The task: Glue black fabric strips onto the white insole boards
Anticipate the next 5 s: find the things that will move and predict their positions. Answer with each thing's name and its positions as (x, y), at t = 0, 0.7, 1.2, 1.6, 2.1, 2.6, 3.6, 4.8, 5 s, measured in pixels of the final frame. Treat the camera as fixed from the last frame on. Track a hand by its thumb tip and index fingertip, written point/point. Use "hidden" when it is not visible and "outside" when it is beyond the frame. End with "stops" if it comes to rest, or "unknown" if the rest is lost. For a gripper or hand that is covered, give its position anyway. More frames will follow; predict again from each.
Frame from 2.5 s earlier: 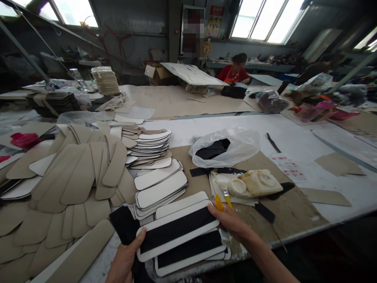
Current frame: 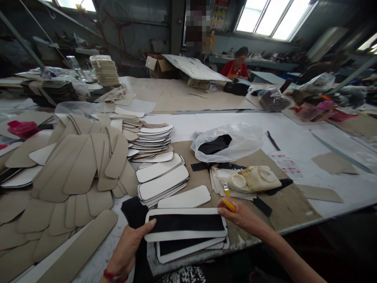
white insole board with black strip: (186, 223) (184, 221) (188, 222) (190, 224) (194, 229) (189, 229) (190, 236) stops
bundle of black fabric strips: (135, 215) (137, 218) (140, 224) (143, 226) (152, 231) (144, 225) (132, 216) (154, 198) (154, 198)
yellow-handled glue brush: (229, 206) (229, 212) (239, 205) (235, 204) (240, 207) (238, 212) (246, 198) (253, 183) (261, 178)
left hand: (157, 218)/(154, 207) (157, 217)/(154, 210) (158, 223)/(156, 216) (169, 233)/(160, 215) (169, 240)/(167, 222) unknown
right hand: (217, 209)/(220, 212) (217, 210)/(216, 215) (226, 206)/(219, 208) (224, 206)/(221, 212) (229, 208)/(226, 216) (226, 212)/(225, 220) (238, 195)/(238, 201) (244, 180)/(242, 181) (256, 176)/(255, 177)

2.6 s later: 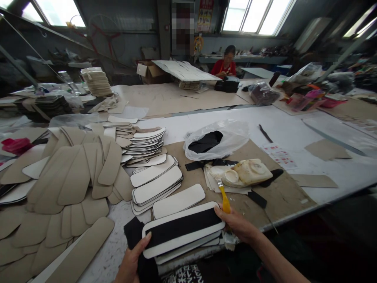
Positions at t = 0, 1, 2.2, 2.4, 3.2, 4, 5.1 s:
bundle of black fabric strips: (135, 227) (125, 219) (149, 200) (148, 200) (147, 200) (147, 201) (136, 207)
yellow-handled glue brush: (226, 206) (234, 192) (240, 177) (248, 171) (237, 186) (205, 193) (175, 200)
right hand: (214, 207)/(215, 215) (226, 189)/(227, 195) (231, 175)/(231, 176) (243, 170)/(243, 171) (232, 183)/(232, 183) (202, 193)/(202, 192) (173, 198)/(175, 206)

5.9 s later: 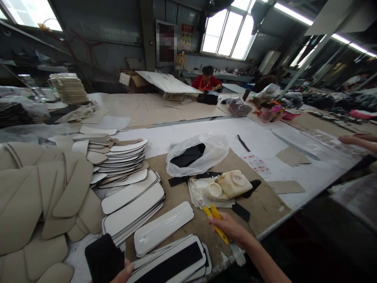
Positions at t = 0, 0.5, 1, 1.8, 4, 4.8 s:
bundle of black fabric strips: (111, 250) (120, 247) (90, 261) (108, 239) (49, 278) (71, 269)
yellow-handled glue brush: (217, 215) (185, 257) (159, 281) (159, 267) (174, 272) (180, 281)
yellow-handled glue brush: (212, 219) (169, 237) (151, 249) (149, 243) (155, 248) (156, 252)
right hand: (210, 217)/(210, 224) (179, 257)/(179, 260) (165, 269)/(161, 262) (170, 263)/(160, 260) (178, 265)/(166, 251) (179, 269)/(168, 252)

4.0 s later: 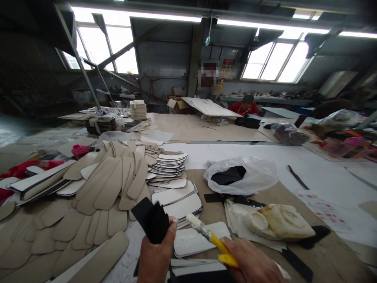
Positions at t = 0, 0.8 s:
bundle of black fabric strips: (153, 222) (163, 222)
yellow-handled glue brush: (231, 261) (237, 270)
left hand: (175, 221)/(171, 219) (190, 225)/(185, 223)

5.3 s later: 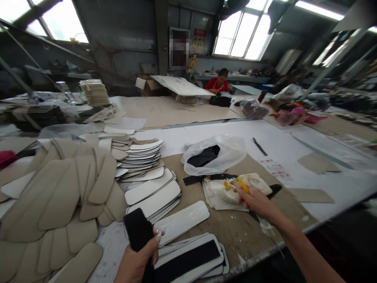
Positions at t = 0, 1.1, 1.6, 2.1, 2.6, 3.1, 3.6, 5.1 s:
bundle of black fabric strips: (139, 231) hidden hidden (148, 242) (133, 231) (142, 223) (140, 224) (140, 242)
yellow-handled glue brush: (246, 191) (229, 211) (216, 210) (225, 204) (195, 223) (177, 224) (204, 216) (178, 231)
right hand: (231, 188)/(233, 200) (230, 211)/(222, 207) (221, 216)/(215, 205) (224, 206)/(224, 209) (195, 212)/(192, 219) (175, 222)/(174, 224) (202, 215)/(200, 212) (163, 220)/(168, 229)

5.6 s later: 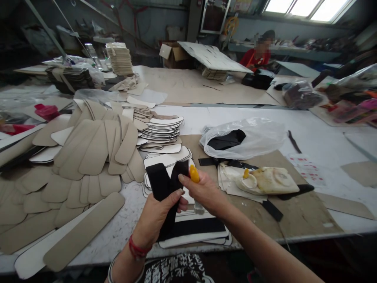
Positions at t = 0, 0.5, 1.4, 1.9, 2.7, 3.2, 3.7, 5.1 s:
bundle of black fabric strips: (160, 185) (139, 199) (154, 185) (157, 184) (159, 183) (160, 182) (160, 183) (149, 193)
single black fabric strip: (179, 175) (228, 174) (186, 196) (189, 195) (191, 193) (191, 192) (192, 192) (196, 199)
yellow-handled glue brush: (196, 181) (245, 167) (176, 191) (175, 191) (217, 185) (217, 185) (218, 186) (244, 197)
left hand: (182, 190)/(183, 192) (157, 202)/(157, 208) (165, 196)/(165, 197) (169, 191)/(165, 198) (170, 192)/(165, 203) (172, 191)/(167, 204) (172, 191)/(167, 202) (164, 198)/(158, 210)
right hand: (180, 175)/(183, 184) (230, 174)/(237, 176) (179, 191)/(180, 194) (178, 191)/(179, 193) (214, 188)/(216, 190) (215, 188)/(216, 191) (215, 189)/(218, 191) (230, 195)/(236, 201)

